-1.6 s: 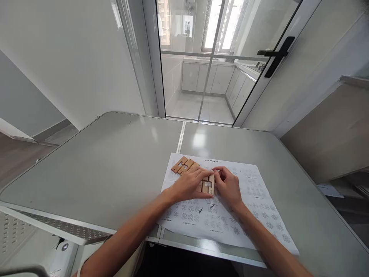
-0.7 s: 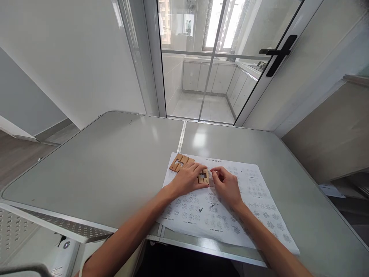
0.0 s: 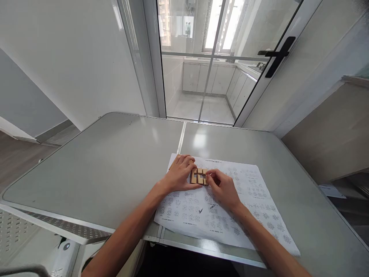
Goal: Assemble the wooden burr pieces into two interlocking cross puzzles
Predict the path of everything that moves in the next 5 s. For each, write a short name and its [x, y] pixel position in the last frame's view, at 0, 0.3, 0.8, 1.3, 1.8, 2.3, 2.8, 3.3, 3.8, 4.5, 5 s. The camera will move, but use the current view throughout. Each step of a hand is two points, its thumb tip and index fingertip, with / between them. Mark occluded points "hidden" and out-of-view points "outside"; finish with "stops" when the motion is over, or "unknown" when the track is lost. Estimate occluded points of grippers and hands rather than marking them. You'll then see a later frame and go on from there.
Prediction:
light wooden notched burr piece: [194, 176] [195, 176] [196, 168] [199, 167] [201, 171] [201, 172] [201, 173] [204, 170] stops
light wooden notched burr piece: [205, 177] [205, 177] [206, 175] [211, 168] [208, 171] [207, 173] [208, 174] [206, 167] stops
left hand: [202, 188]/[197, 171] [203, 188]/[200, 170] [205, 183]/[201, 160] [203, 178]/[200, 158] [204, 180]/[205, 165] [204, 180]/[205, 167] [206, 183]/[207, 169] [211, 182]/[205, 161] [210, 182]/[206, 163] [210, 184]/[207, 162] [211, 183]/[208, 160]
right hand: [208, 175]/[206, 177] [208, 180]/[206, 172] [203, 183]/[206, 166] [208, 175]/[216, 161] [204, 179]/[213, 165] [204, 180]/[212, 167] [204, 181]/[211, 168] [213, 170]/[210, 166] [212, 171]/[212, 168] stops

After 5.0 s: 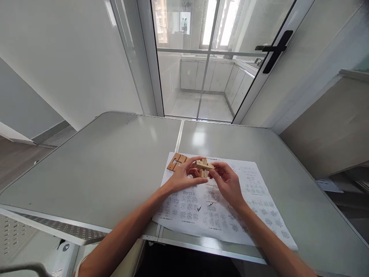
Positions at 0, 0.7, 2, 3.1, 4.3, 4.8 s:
light wooden notched burr piece: [204, 169] [202, 171] [203, 171] [203, 172] [194, 160] [197, 161]
light wooden notched burr piece: [205, 165] [205, 170] [204, 167] [203, 170] [194, 158] [196, 159]
light wooden notched burr piece: [196, 174] [196, 174] [196, 174] [196, 174] [195, 177] [206, 167]
left hand: [208, 182]/[206, 159] [201, 165]/[205, 162] [210, 185]/[207, 163] [210, 186]/[206, 166] [203, 168]/[195, 152] [205, 171]/[197, 152]
right hand: [211, 170]/[211, 166] [209, 172]/[209, 169] [209, 172]/[209, 169] [210, 172]/[210, 169] [196, 183]/[200, 163] [209, 170]/[207, 161]

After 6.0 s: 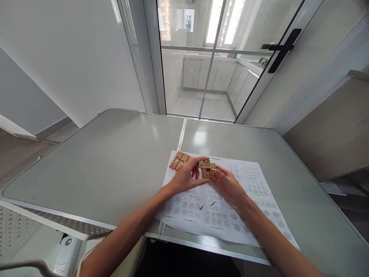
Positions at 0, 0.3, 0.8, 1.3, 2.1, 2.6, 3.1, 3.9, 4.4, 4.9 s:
light wooden notched burr piece: [205, 169] [206, 171] [208, 172] [208, 171] [208, 170] [239, 159] [244, 160] stops
light wooden notched burr piece: [207, 165] [207, 167] [209, 168] [208, 168] [208, 169] [239, 157] [244, 161] stops
light wooden notched burr piece: [212, 174] [212, 174] [212, 174] [211, 170] [211, 171] [240, 160] [243, 163] stops
brown wooden slotted burr piece: hidden hidden [191, 161] hidden hidden [190, 162] [190, 163] [203, 174] [204, 174] [206, 174]
brown wooden notched burr piece: [182, 161] [182, 161] [182, 161] [182, 161] [182, 161] hidden hidden [197, 169] stops
brown wooden notched burr piece: [175, 160] [175, 160] [175, 160] [175, 160] [175, 160] hidden hidden [195, 162] stops
left hand: [212, 183]/[209, 160] [212, 185]/[211, 163] [213, 187]/[211, 164] [214, 187]/[211, 162] [213, 184]/[210, 160] [195, 164]/[189, 151] [195, 166]/[190, 152] [193, 163]/[196, 156] [194, 165]/[190, 164] [194, 161]/[193, 165]
right hand: [215, 169]/[205, 166] [214, 170]/[205, 169] [213, 170]/[206, 166] [215, 169]/[215, 179] [215, 167]/[211, 178] [234, 158]/[236, 159] [241, 160]/[243, 160] [223, 162]/[223, 164] [201, 180]/[206, 165] [202, 181]/[208, 164]

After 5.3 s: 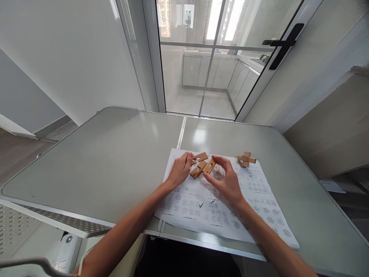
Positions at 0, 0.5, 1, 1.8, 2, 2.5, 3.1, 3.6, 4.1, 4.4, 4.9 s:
brown wooden notched burr piece: [200, 157] [196, 161] stops
left hand: [193, 153]/[195, 162] [190, 157]/[189, 161] [194, 161]/[188, 158] [201, 175]/[198, 170] [200, 173]/[200, 169] [201, 162]/[200, 162] [195, 152]/[198, 158] [193, 151]/[197, 158] [195, 153]/[198, 158] [195, 154]/[198, 160] [198, 156]/[195, 165]
right hand: [205, 173]/[214, 158] [204, 174]/[211, 160] [204, 174]/[211, 160] [203, 175]/[211, 160] [203, 175]/[211, 160] [203, 174]/[212, 161] [204, 177]/[211, 160] [204, 179]/[212, 157] stops

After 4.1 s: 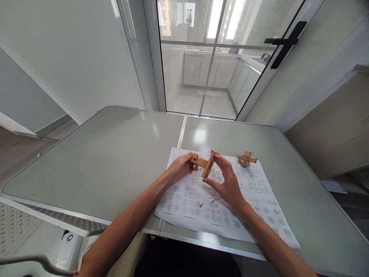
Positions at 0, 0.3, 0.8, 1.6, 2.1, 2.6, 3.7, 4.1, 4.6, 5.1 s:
brown wooden notched burr piece: [199, 162] [199, 163] [201, 163] [202, 165] [204, 167] [207, 171] stops
left hand: [195, 152]/[198, 158] [196, 154]/[198, 160] [198, 156]/[195, 164] [199, 157]/[195, 166] [200, 158]/[198, 167] [203, 160]/[204, 170] stops

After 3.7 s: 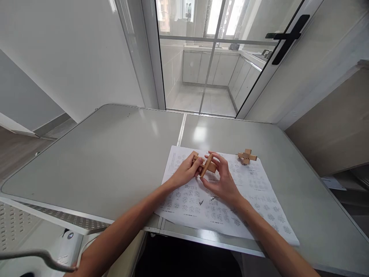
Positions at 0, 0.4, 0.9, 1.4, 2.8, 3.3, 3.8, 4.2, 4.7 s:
brown wooden slotted burr piece: [206, 165] [207, 166] [208, 166] [207, 166] [189, 154] [195, 159] [198, 163] [197, 162] [201, 161]
brown wooden notched burr piece: [209, 166] [209, 168] [209, 168] [210, 168] [192, 158] [196, 163] [198, 166] stops
brown wooden notched burr piece: [195, 157] [195, 157] [195, 157] [195, 157] hidden [197, 174] [197, 176] [198, 178] [213, 155]
left hand: [204, 158]/[200, 164] [206, 159]/[201, 166] [205, 159]/[199, 166] [205, 160]/[202, 165] [185, 142]/[186, 152] [192, 147]/[193, 156] [196, 150]/[196, 161] [194, 149]/[194, 160] [198, 152]/[196, 161]
right hand: [202, 178]/[211, 155] [201, 178]/[211, 155] [201, 178]/[211, 156] [201, 178]/[211, 155] [190, 184]/[187, 164] [195, 181]/[194, 170] [196, 182]/[193, 164] [195, 186]/[194, 164] [215, 160]/[217, 154]

